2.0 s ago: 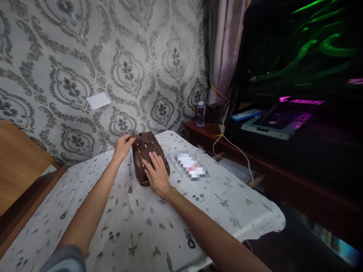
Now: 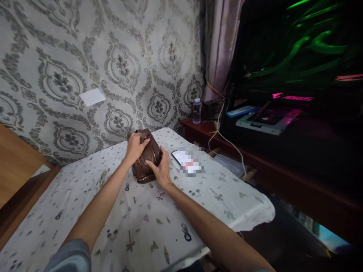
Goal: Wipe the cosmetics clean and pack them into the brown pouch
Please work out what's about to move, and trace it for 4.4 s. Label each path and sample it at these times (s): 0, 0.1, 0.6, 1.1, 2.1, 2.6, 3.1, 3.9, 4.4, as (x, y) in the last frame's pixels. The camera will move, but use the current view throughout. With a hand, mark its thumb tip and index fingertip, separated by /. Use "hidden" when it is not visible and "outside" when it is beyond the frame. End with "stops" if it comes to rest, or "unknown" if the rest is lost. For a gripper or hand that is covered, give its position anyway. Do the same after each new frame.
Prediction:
left hand: (148, 139)/(147, 140) (147, 138)/(146, 140) (151, 150)/(153, 144) (150, 153)/(151, 143) (146, 138)/(145, 145) (142, 145)/(145, 141) (131, 151)/(135, 150) (135, 152)/(132, 156) (137, 153)/(137, 154)
right hand: (147, 159)/(160, 146) (147, 159)/(160, 146) (146, 159)/(159, 147) (156, 155)/(157, 147) (149, 158)/(158, 146) (150, 158)/(158, 146) (150, 158)/(158, 146) (144, 160)/(158, 146) (150, 158)/(158, 146)

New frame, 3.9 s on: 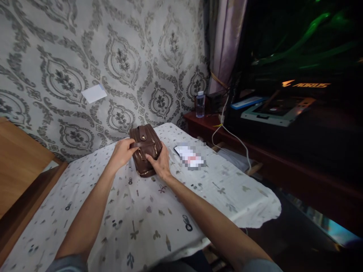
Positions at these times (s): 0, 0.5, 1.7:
left hand: (137, 147)/(134, 150) (139, 148)/(139, 148) (152, 143)/(151, 146)
right hand: (146, 154)/(160, 141) (151, 153)/(160, 141) (153, 152)/(159, 141)

